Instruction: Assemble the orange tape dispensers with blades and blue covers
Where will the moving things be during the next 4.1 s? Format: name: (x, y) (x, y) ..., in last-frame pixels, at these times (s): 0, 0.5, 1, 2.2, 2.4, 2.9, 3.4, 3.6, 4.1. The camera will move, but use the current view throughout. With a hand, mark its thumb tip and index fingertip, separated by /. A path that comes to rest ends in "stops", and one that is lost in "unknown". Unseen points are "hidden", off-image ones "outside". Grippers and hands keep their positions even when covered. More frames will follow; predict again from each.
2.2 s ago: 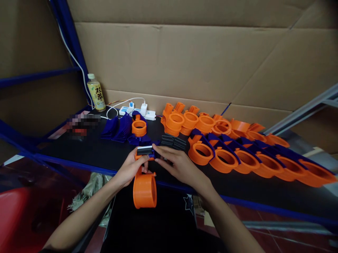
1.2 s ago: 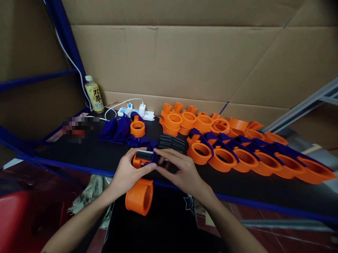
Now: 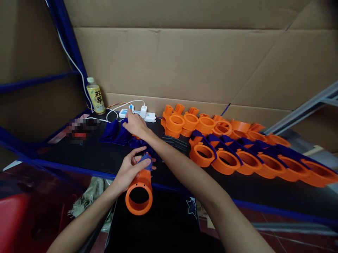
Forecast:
orange tape dispenser: (140, 190) (145, 185) (152, 184) (156, 188) (156, 190) (154, 185) (162, 126) (155, 125) (152, 129)
large blue cover: (126, 125) (137, 116) (156, 164) (168, 191) (167, 196) (159, 172) (164, 112) (154, 113) (151, 117)
small blue end cap: (146, 162) (140, 157) (137, 159) (148, 184) (147, 190) (140, 165) (155, 106) (148, 111) (148, 115)
left hand: (150, 159)/(147, 147) (146, 157)/(147, 149) (143, 157)/(142, 146) (157, 194)/(155, 159) (155, 202)/(157, 161) (149, 168)/(143, 150) (138, 152)/(140, 143) (143, 153)/(145, 148) (146, 155)/(150, 152)
right hand: (125, 122)/(127, 116) (145, 115)/(141, 111) (157, 178)/(159, 167) (166, 174)/(168, 172) (167, 177)/(168, 175) (157, 191)/(162, 163) (158, 135)/(169, 114) (153, 130)/(160, 116) (151, 132)/(157, 122)

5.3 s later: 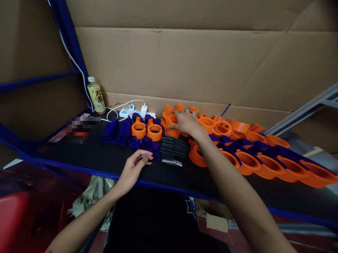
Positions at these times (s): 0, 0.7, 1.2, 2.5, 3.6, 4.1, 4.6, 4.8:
orange tape dispenser: (173, 120) (140, 172) (134, 182) (144, 187) stops
serrated metal blade: hidden hidden hidden (168, 162) (154, 150) (151, 152) stops
left hand: (148, 156)/(152, 154) (130, 146)/(138, 141) (135, 150)/(140, 151) (150, 155)/(150, 154) (154, 159)/(154, 157) (154, 159)/(155, 157) (150, 154)/(150, 154) (149, 153)/(148, 154)
right hand: (169, 125)/(173, 112) (144, 192)/(141, 159) (155, 158)/(152, 156) (172, 161)/(168, 162) (160, 151)/(158, 151) (155, 154)/(154, 155) (164, 148)/(159, 141) (179, 145)/(178, 139)

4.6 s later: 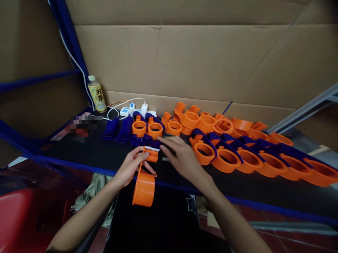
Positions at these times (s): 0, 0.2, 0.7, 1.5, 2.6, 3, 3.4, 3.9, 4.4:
orange tape dispenser: (144, 183) (145, 183) (146, 181) (143, 184) (139, 180) (142, 176) (140, 179) (137, 182) (140, 185)
small blue end cap: hidden hidden hidden hidden hidden (152, 141) (153, 147) (154, 150) (153, 152)
serrated metal blade: (152, 148) (151, 148) (150, 147) (146, 147) (137, 142) (135, 141) (138, 143) (139, 144) (143, 147)
black plastic insert: hidden (180, 142) (182, 143) (146, 151) (138, 146) (136, 145) (138, 146) (140, 147) (143, 151)
left hand: (150, 152)/(150, 152) (149, 151)/(149, 152) (148, 150)/(149, 151) (145, 153)/(146, 152) (140, 147)/(143, 147) (140, 146)/(141, 143) (142, 148)/(142, 144) (142, 147)/(147, 149) (148, 154)/(147, 153)
right hand: (164, 146)/(159, 139) (180, 143)/(178, 137) (179, 144)/(177, 140) (154, 155)/(147, 153) (149, 136)/(148, 137) (156, 139)/(153, 137) (153, 143)/(149, 141) (153, 156)/(149, 141) (154, 159)/(150, 147)

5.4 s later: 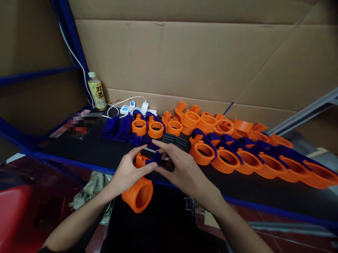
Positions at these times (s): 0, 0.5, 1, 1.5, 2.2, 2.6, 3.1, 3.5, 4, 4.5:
orange tape dispenser: (138, 188) (136, 188) (138, 182) (151, 174) (153, 179) (152, 183) (152, 185) (153, 184) (150, 171) (155, 122)
large blue cover: (126, 125) (126, 125) (128, 116) (154, 154) (157, 161) (157, 167) (164, 191) (164, 189) (146, 149) (154, 110)
small blue end cap: (156, 157) (140, 154) (137, 150) (135, 148) (137, 154) (138, 163) (144, 184) (147, 186) (132, 144) (149, 107)
serrated metal blade: (149, 150) hidden hidden hidden hidden hidden (142, 167) (144, 168) hidden hidden
left hand: (156, 164)/(151, 148) (144, 153)/(146, 151) (140, 147)/(144, 144) (136, 146)/(141, 139) (138, 150)/(142, 144) (147, 164)/(143, 145) (151, 194)/(152, 155) (156, 194)/(156, 155) (135, 147)/(135, 141) (144, 151)/(147, 148)
right hand: (157, 166)/(152, 142) (131, 117)/(134, 114) (133, 111)/(133, 101) (153, 155)/(147, 143) (155, 166)/(150, 152) (155, 172)/(154, 154) (164, 173)/(163, 167) (164, 170)/(164, 170) (150, 179)/(152, 149) (150, 124)/(157, 108)

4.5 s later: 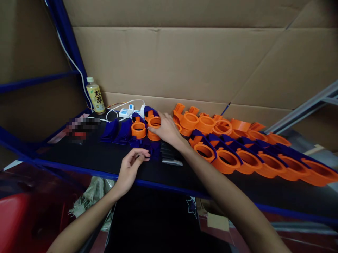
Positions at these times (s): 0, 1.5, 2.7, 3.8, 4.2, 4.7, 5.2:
orange tape dispenser: (177, 127) hidden (142, 182) (146, 192) (145, 192) (145, 188) (146, 187)
serrated metal blade: hidden (173, 163) (166, 161) (160, 157) (150, 153) stops
left hand: (143, 154)/(147, 151) (149, 156)/(152, 156) (141, 149)/(150, 151) (154, 160)/(157, 157) (155, 160)/(156, 157) (152, 156)/(154, 157) (151, 156)/(153, 156)

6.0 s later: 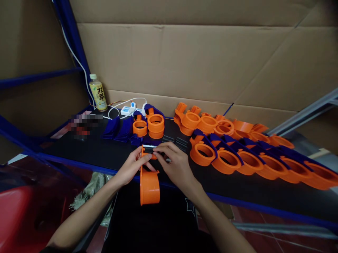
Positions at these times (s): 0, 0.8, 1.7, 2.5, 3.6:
orange tape dispenser: (149, 182) (145, 184) (137, 181) (139, 178) (138, 183)
small blue end cap: hidden hidden hidden (150, 147) (153, 153)
serrated metal blade: (149, 146) (148, 148) (142, 145) (139, 142) (144, 146)
black plastic insert: (149, 150) (147, 151) (142, 148) (139, 146) (143, 150)
left hand: (153, 154)/(154, 150) (152, 156)/(151, 153) (144, 149)/(147, 153) (142, 147)/(144, 150) (148, 157)/(148, 153)

